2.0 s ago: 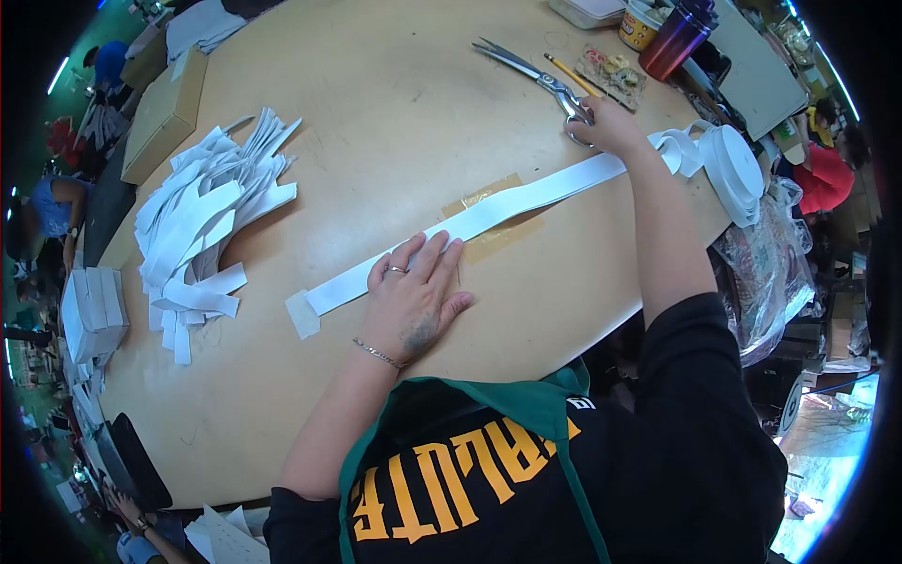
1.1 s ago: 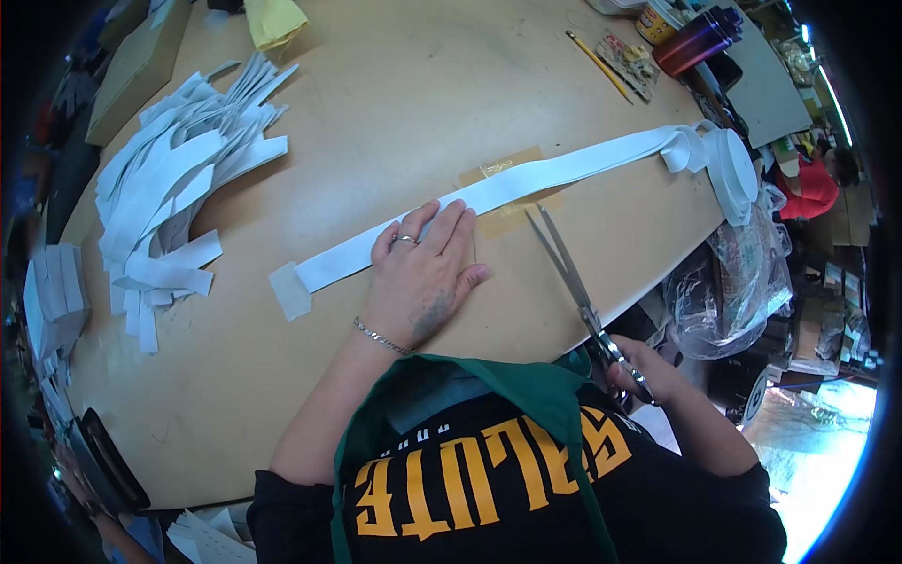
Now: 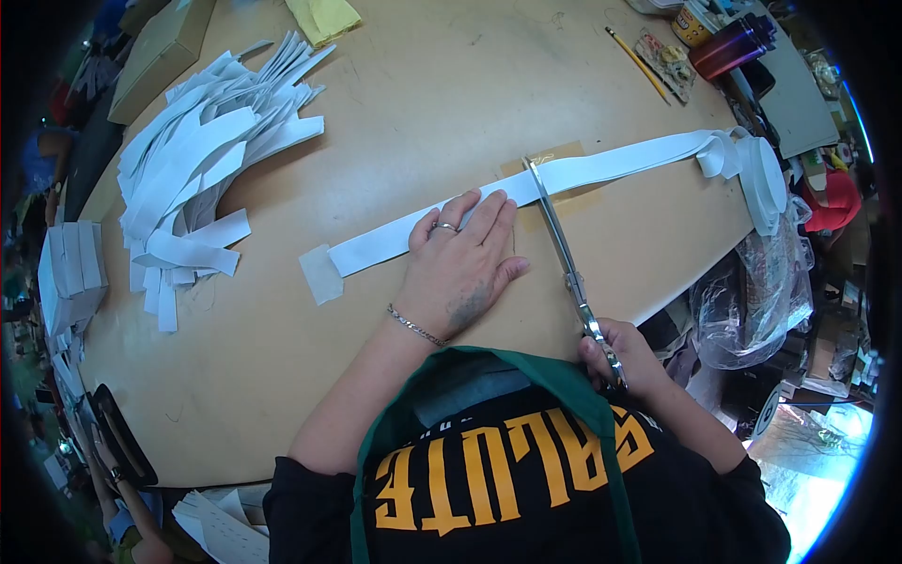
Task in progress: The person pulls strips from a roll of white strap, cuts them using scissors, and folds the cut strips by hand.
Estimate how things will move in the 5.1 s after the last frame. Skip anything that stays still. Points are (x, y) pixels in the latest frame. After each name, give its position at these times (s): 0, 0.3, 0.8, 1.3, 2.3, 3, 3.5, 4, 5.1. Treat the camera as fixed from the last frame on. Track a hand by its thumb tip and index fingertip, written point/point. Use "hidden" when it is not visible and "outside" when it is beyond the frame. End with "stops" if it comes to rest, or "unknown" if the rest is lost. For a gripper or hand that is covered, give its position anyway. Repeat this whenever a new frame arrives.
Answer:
large silver scissors: (575, 285) (570, 276) (584, 276) (633, 64) (607, 64) stops
white strap with roll: (613, 164) (610, 164) (645, 159) (645, 159) (645, 159) (682, 154) (693, 167) (627, 213) (703, 474)
cut white strap strips: hidden hidden (429, 228) (423, 220) (405, 224) (208, 141) (182, 164) stops
left hand: (522, 263)/(507, 206) (521, 264)/(507, 205) (524, 263)/(513, 204) (532, 260)/(518, 209) (504, 227)/(493, 186) (233, 147)/(205, 105) (582, 207)/(568, 180) (406, 346)/(399, 346) (266, 524)/(257, 532)
right hand: (573, 339)/(585, 363) (571, 334)/(578, 357) (578, 335)/(589, 357) (641, 112)/(655, 115) (520, 219)/(519, 202) (579, 195)/(572, 166) (578, 205)/(580, 186) (732, 170)/(750, 151) (330, 538)/(245, 462)

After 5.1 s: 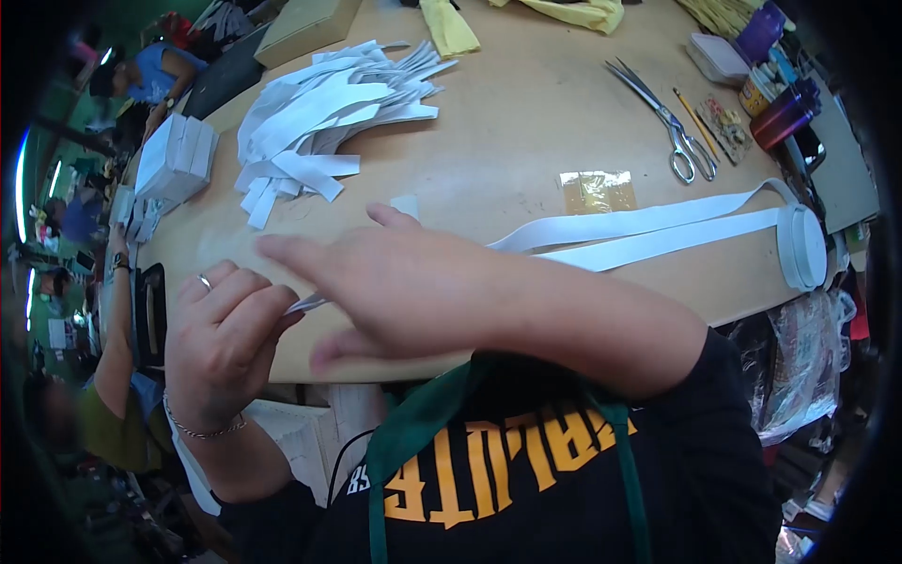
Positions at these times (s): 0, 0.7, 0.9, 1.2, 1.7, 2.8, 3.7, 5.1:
white strap with roll: (620, 237) (611, 215) (617, 216) (622, 212) (614, 215) (575, 210) (511, 194) (517, 192)
left hand: (285, 312)/(279, 303) (482, 242)/(473, 241) (467, 238)/(460, 234) (465, 212)/(470, 212) (470, 213)/(476, 211) (391, 229)/(386, 219) (415, 238)/(418, 225) (415, 246)/(423, 222)
right hand: (327, 346)/(306, 258) (699, 190)/(694, 136) (473, 249)/(472, 225) (481, 221)/(485, 226) (490, 221)/(491, 227) (443, 205)/(446, 199) (443, 206)/(432, 205) (445, 208)/(432, 205)

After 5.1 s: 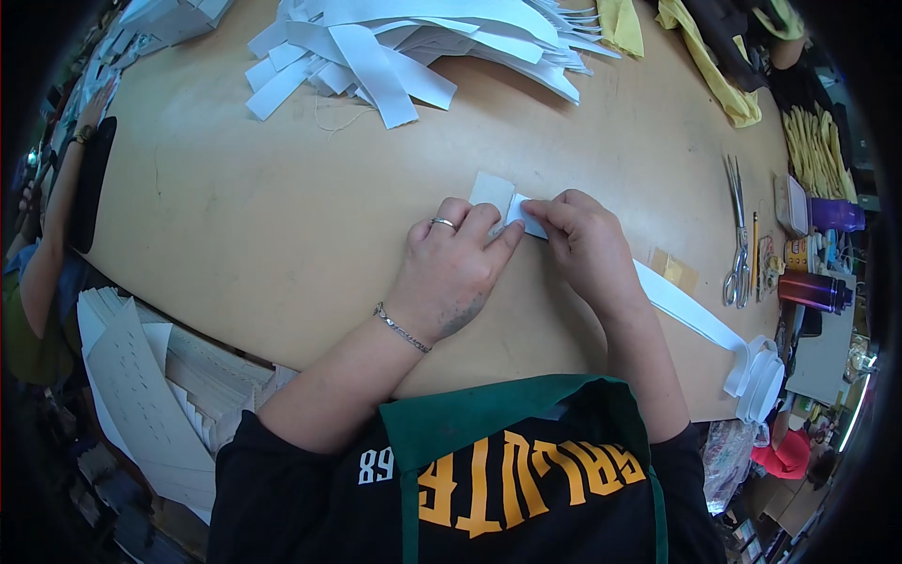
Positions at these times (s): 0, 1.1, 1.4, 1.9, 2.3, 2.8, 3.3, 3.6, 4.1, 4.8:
white strap with roll: (674, 302) (672, 299) (675, 299) (676, 300) (677, 298) (676, 297) (679, 299) (679, 300) (683, 304) (706, 328)
left hand: (491, 253)/(515, 229) (496, 246)/(503, 218) (499, 244)/(502, 218) (498, 245)/(499, 216) (498, 244)/(502, 214) (497, 244)/(503, 213) (497, 244)/(504, 216) (500, 244)/(504, 217) (496, 244)/(504, 215) (513, 252)/(549, 225)
right hand: (547, 225)/(531, 210) (543, 229)/(529, 211) (549, 228)/(532, 211) (546, 223)/(534, 211) (544, 221)/(532, 208) (537, 218)/(532, 207) (534, 213)/(531, 204) (532, 210)/(530, 201) (526, 211)/(541, 204) (613, 274)/(617, 239)

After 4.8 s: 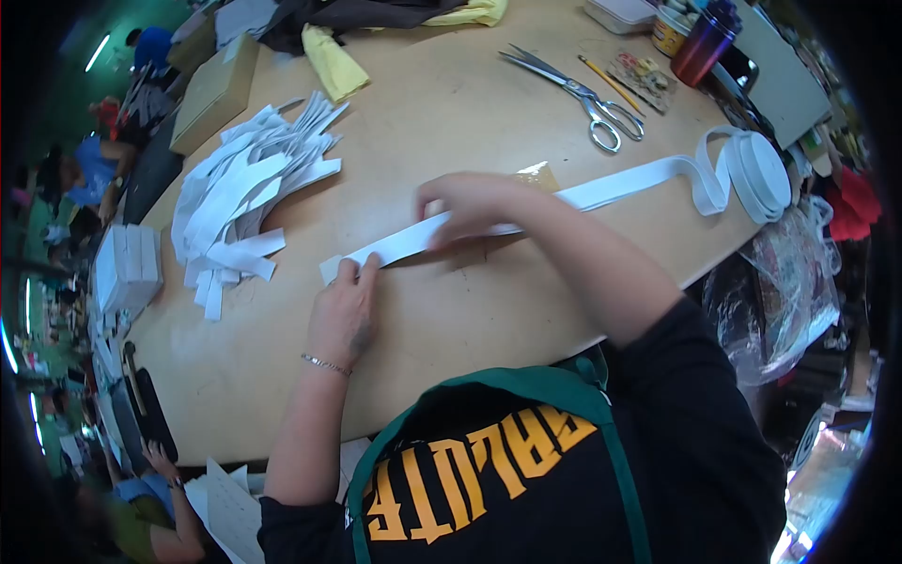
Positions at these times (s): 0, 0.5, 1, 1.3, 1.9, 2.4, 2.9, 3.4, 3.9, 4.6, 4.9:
large silver scissors: (581, 93) (581, 93) (581, 93) (581, 93) (581, 93) (581, 93) (581, 93) (581, 93) (588, 101) (564, 340) (546, 321)
white strap with roll: (585, 195) (527, 195) (568, 181) (578, 180) (582, 180) (566, 168) (574, 179) (568, 185) (587, 180) (571, 182) (570, 182)
left hand: (364, 293)/(372, 258) (374, 290)/(416, 237) (375, 295)/(419, 235) (397, 283)/(421, 232) (454, 282)/(456, 221) (436, 270)/(454, 226) stops
right hand: (435, 246)/(426, 219) (515, 192)/(520, 186) (457, 283)/(464, 227) (457, 285)/(468, 229) (461, 283)/(472, 224) (622, 127)/(629, 122) (524, 201)/(506, 170) (625, 129)/(629, 121) (602, 129)/(608, 133) (580, 378)/(585, 394) (564, 347)/(568, 381)

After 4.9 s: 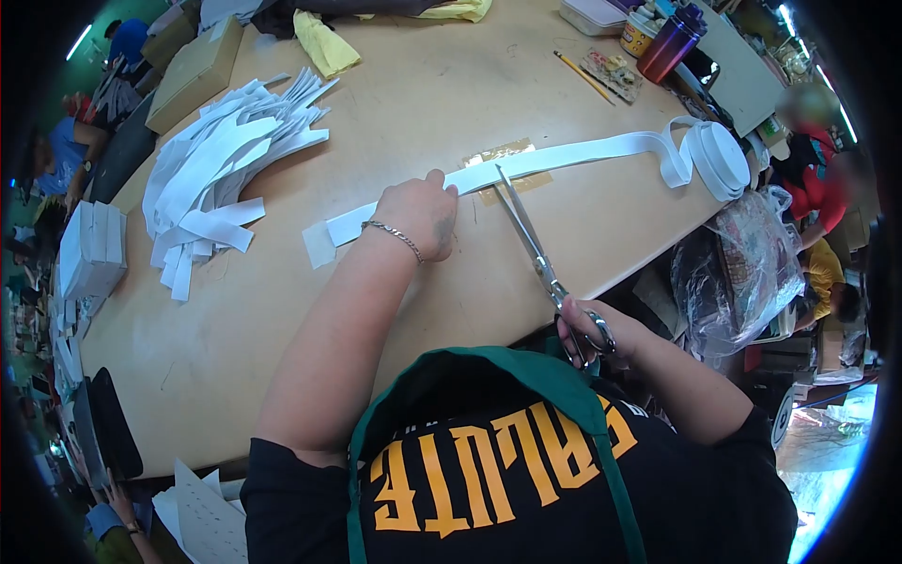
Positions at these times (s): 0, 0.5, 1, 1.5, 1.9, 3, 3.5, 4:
large silver scissors: (545, 271) (530, 241) (525, 233) (524, 233) (594, 170) (545, 79) stops
white strap with roll: (550, 158) (541, 162) (539, 166) (538, 169) (596, 150) stops
cut white strap strips: hidden hidden hidden hidden (412, 192) (402, 200) (376, 228) (270, 278)
left hand: (426, 232)/(443, 194) (427, 230)/(442, 195) (427, 231)/(442, 194) (427, 230)/(443, 191) (431, 226)/(445, 189) (430, 235)/(442, 194) (441, 218)/(428, 185) (245, 297)/(246, 301)
right hand: (565, 295)/(565, 339) (545, 264)/(555, 312) (535, 273)/(552, 310) (525, 281)/(548, 309) (656, 236)/(609, 253) (494, 183)/(491, 164) (484, 198)/(483, 187) (463, 267)/(438, 218)

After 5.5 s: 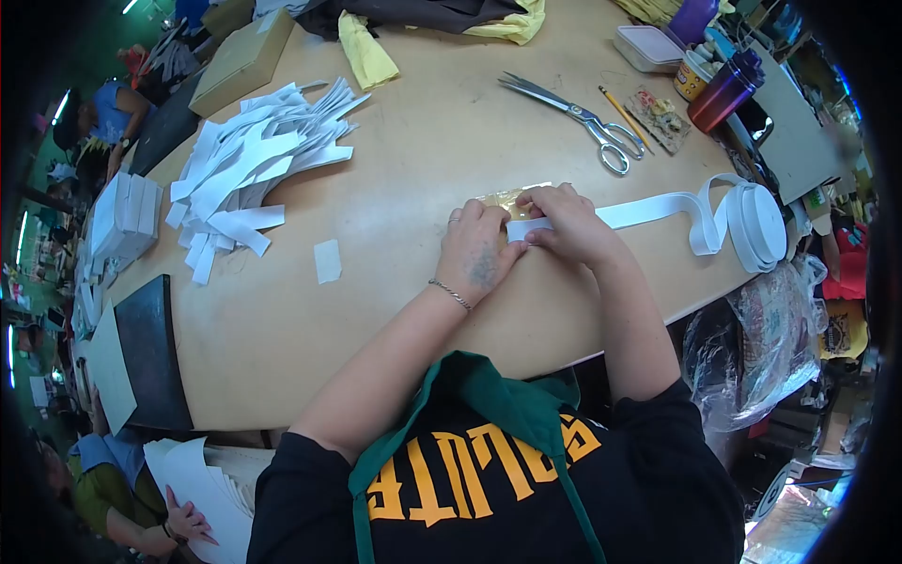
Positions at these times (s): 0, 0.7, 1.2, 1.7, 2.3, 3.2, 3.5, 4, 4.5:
white strap with roll: (634, 213) (617, 245) (549, 217) (489, 250) (474, 252) (514, 225) (515, 222) (517, 224) (482, 232)
left hand: (515, 245)/(502, 218) (404, 262)/(405, 260) (218, 323)/(224, 322) (220, 331)/(220, 331) (228, 305)/(237, 305) (344, 263)/(354, 264) (351, 263)/(357, 261) (347, 262)/(358, 263) (296, 245)/(311, 249)
right hand: (530, 238)/(529, 216) (508, 276)/(525, 255) (706, 219)/(714, 177) (737, 247)/(743, 196) (605, 273)/(608, 264) (370, 261)/(378, 262) (369, 260)/(380, 258) (374, 259)/(384, 261) (452, 250)/(460, 237)

